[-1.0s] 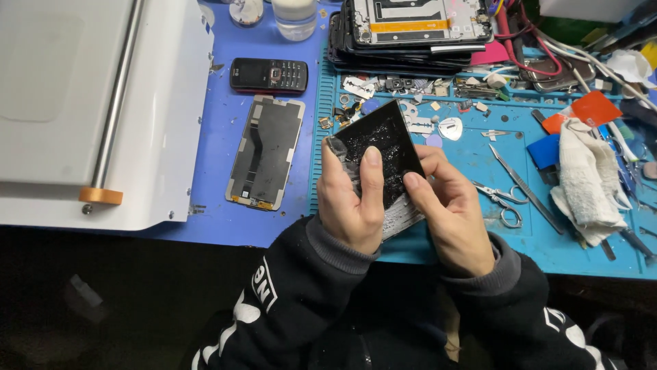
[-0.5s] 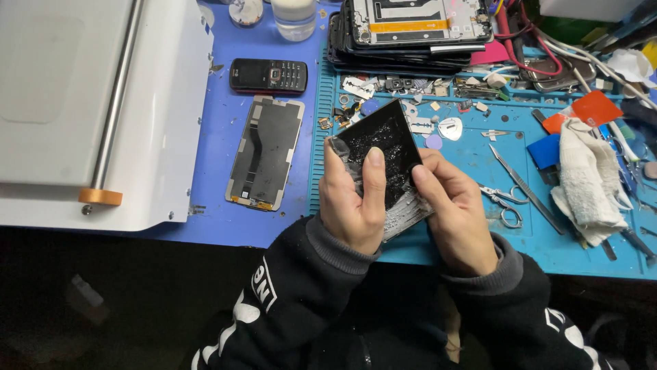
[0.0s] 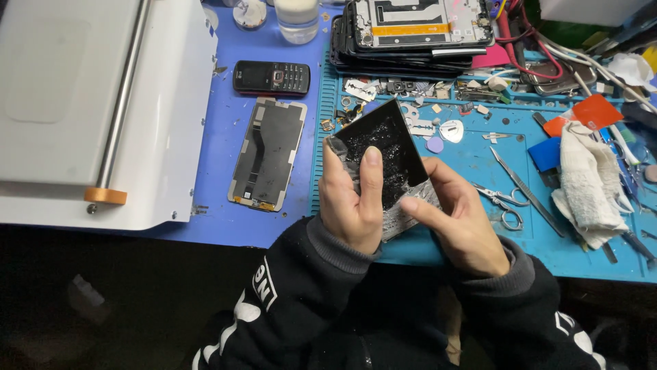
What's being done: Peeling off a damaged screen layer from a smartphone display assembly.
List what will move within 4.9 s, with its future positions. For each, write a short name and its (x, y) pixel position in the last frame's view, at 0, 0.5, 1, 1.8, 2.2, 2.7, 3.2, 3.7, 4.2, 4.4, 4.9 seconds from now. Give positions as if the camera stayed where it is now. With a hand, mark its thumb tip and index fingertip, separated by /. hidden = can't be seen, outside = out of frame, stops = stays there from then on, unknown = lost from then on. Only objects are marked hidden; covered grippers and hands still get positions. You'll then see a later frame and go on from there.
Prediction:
damaged black display panel with wrinkled gray film: (382, 169) (370, 167) (366, 168) (370, 166) (369, 167) (373, 169) (377, 168) (374, 169) (371, 169) (379, 170) (380, 168)
left hand: (376, 150)/(375, 144) (364, 153)/(357, 146) (357, 160)/(342, 149) (362, 160)/(348, 147) (363, 162)/(351, 152) (364, 162)/(351, 152) (374, 158)/(355, 144) (371, 153)/(359, 146) (361, 161)/(353, 143) (374, 158)/(356, 142) (374, 152)/(359, 133)
right hand: (405, 203)/(406, 192) (399, 169)/(397, 175) (419, 158)/(391, 151) (401, 184)/(385, 157) (395, 191)/(385, 160) (395, 194)/(387, 158) (392, 187)/(391, 171) (410, 185)/(401, 168) (394, 201)/(389, 171) (407, 177)/(397, 173) (444, 185)/(406, 160)

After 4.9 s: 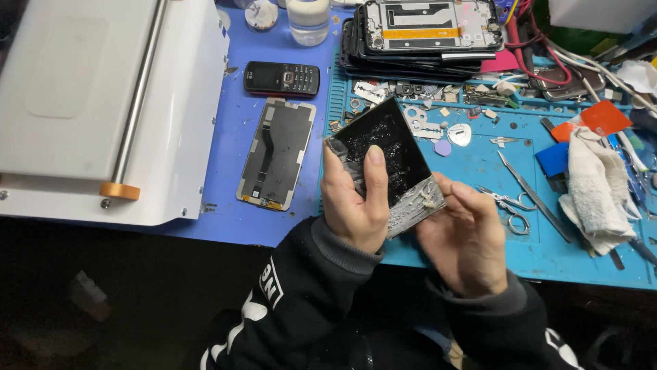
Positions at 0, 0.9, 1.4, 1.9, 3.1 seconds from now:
damaged black display panel with wrinkled gray film: (385, 169) (394, 175) (395, 179) (391, 177) (388, 175)
left hand: (379, 153)/(364, 134) (388, 146)/(387, 150) (391, 156)/(389, 139) (390, 153)/(388, 146) (391, 142)/(390, 143)
right hand: (448, 185)/(410, 161) (432, 180)/(421, 201) (438, 189)/(428, 205) (436, 199)/(415, 198) (435, 195)/(421, 199)

